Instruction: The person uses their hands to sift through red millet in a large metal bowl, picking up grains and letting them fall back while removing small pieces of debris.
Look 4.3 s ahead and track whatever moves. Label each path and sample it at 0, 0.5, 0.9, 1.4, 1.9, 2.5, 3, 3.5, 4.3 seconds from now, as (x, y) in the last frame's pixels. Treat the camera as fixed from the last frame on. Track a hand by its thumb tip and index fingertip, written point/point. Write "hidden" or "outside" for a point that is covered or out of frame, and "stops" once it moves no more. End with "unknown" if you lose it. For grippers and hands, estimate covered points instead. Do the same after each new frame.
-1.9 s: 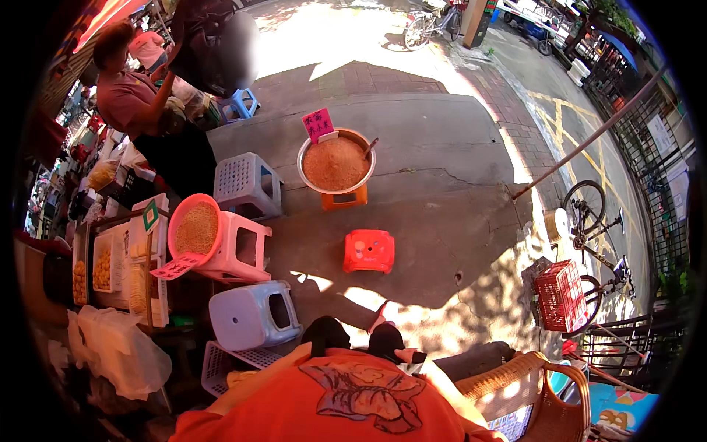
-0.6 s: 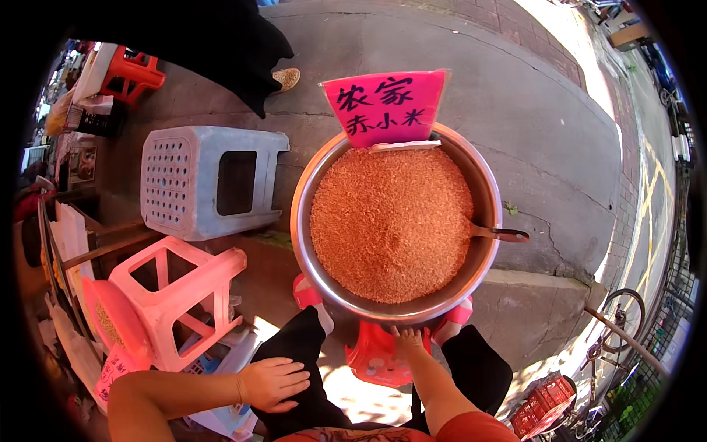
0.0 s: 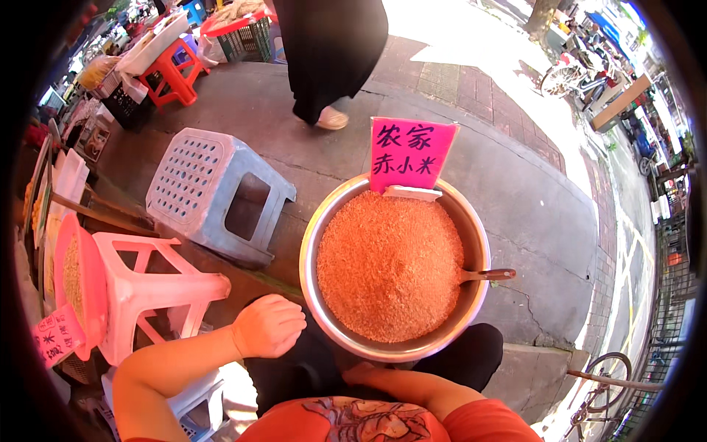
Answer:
small red plastic stool: (375, 404) (379, 394) (383, 385) stops
red millet grains: (389, 265) (389, 265) (389, 265) (414, 270) (404, 271) (406, 273) (402, 270) (408, 273) (408, 274)
right hand: (351, 381)/(353, 379) (364, 380)/(366, 379) (371, 390)/(375, 374) (469, 253)/(471, 247) (438, 254)/(437, 245) (426, 247)/(423, 238) (432, 260)/(438, 250) (440, 237)/(445, 229) (448, 253)/(442, 248)

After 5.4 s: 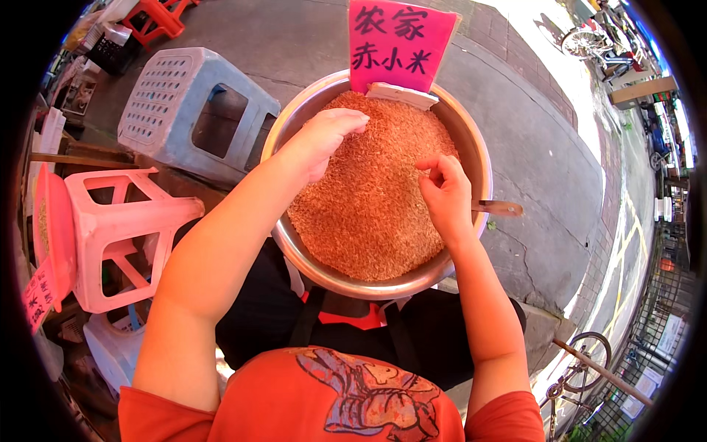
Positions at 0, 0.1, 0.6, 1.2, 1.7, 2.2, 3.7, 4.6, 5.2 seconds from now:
left hand: (367, 112)/(369, 115) (363, 109)/(365, 111) (347, 105)/(350, 112) (354, 126)/(347, 126) (357, 161)/(353, 141) (364, 126)/(375, 123) (345, 126)/(340, 119) (369, 131)/(368, 124) (390, 122)/(396, 134)
right hand: (426, 177)/(424, 166) (422, 189)/(419, 177) (389, 233)/(386, 226) (555, 167)/(543, 162) (406, 189)/(412, 174) (367, 258)/(361, 233) (354, 229)/(349, 221) (421, 140)/(422, 139) (428, 128)/(408, 135)

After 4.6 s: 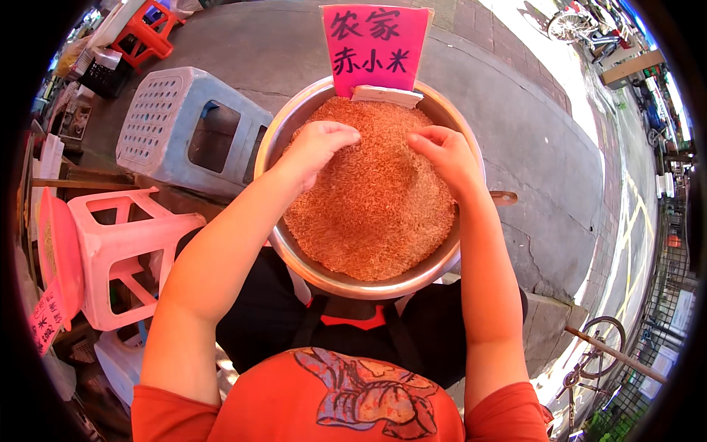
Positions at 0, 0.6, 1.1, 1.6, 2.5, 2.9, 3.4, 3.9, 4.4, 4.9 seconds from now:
left hand: (354, 135)/(353, 129) (373, 124)/(381, 135) (329, 143)/(319, 142) (343, 150)/(334, 140) (340, 117)/(346, 125) (352, 120)/(358, 128) (352, 154)/(355, 139) (345, 147)/(346, 130) (338, 135)/(338, 125) (338, 134)/(338, 129)
right hand: (406, 139)/(409, 137) (411, 126)/(394, 135) (421, 151)/(427, 147) (429, 170)/(432, 162) (424, 141)/(422, 142) (403, 141)/(397, 145) (421, 179)/(417, 163) (438, 179)/(439, 166) (407, 184)/(407, 170) (390, 201)/(380, 185)

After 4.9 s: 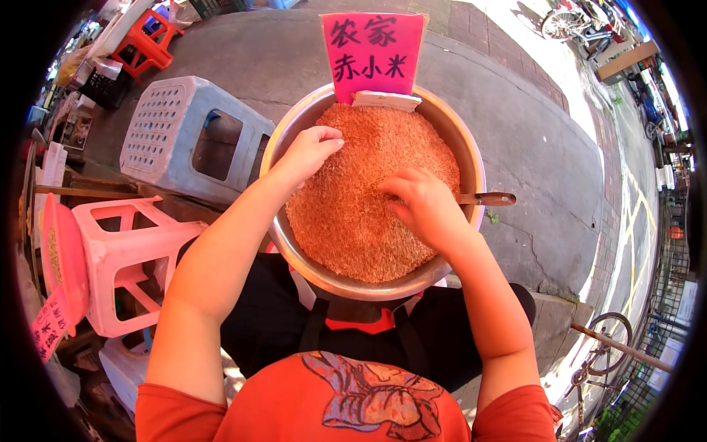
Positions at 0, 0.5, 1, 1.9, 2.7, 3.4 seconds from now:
left hand: (343, 139)/(342, 134) (340, 134)/(342, 136) (342, 145)/(340, 144) (361, 155)/(361, 155) (380, 138)/(382, 142) (325, 165)/(313, 168)
right hand: (395, 202)/(385, 186) (350, 229)/(343, 222) (437, 148)/(438, 148) (393, 159)/(396, 159) (394, 140)/(389, 144) (438, 178)/(442, 177)

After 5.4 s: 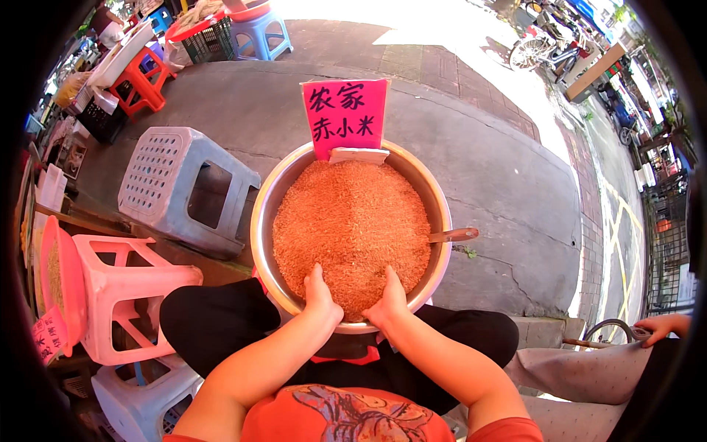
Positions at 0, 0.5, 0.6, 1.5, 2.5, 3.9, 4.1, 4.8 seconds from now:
left hand: (316, 263)/(328, 262) (315, 205)/(321, 216) (302, 198)/(304, 208) (307, 215)/(314, 214) (334, 189)/(341, 188) (333, 192)/(331, 202) (345, 189)/(354, 196) (343, 187)/(357, 198)
right hand: (390, 263)/(375, 268) (412, 198)/(401, 205) (417, 191)/(418, 192) (374, 225)/(372, 213) (397, 193)/(387, 195) (399, 198)/(394, 199) (386, 189)/(378, 194) (378, 192)/(372, 199)

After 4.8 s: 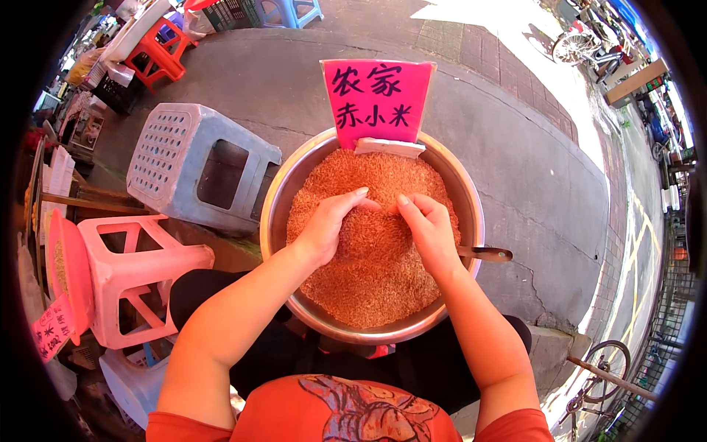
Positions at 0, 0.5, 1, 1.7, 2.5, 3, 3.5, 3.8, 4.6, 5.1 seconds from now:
left hand: (360, 190)/(376, 202) (361, 210)/(356, 194) (360, 200)/(366, 192) (353, 196)/(357, 191) (354, 198)/(358, 194) (351, 197)/(354, 193) (342, 190)/(348, 190) (340, 187)/(344, 189) (331, 189)/(338, 190) (358, 202)/(363, 194)
right hand: (401, 198)/(393, 204) (430, 195)/(433, 187) (373, 263)/(369, 252) (368, 254)/(371, 248) (373, 261)/(367, 249) (366, 289)/(363, 285) (352, 322)/(356, 304) (331, 340)/(335, 313) (367, 332)/(372, 319) (366, 286)/(367, 271)

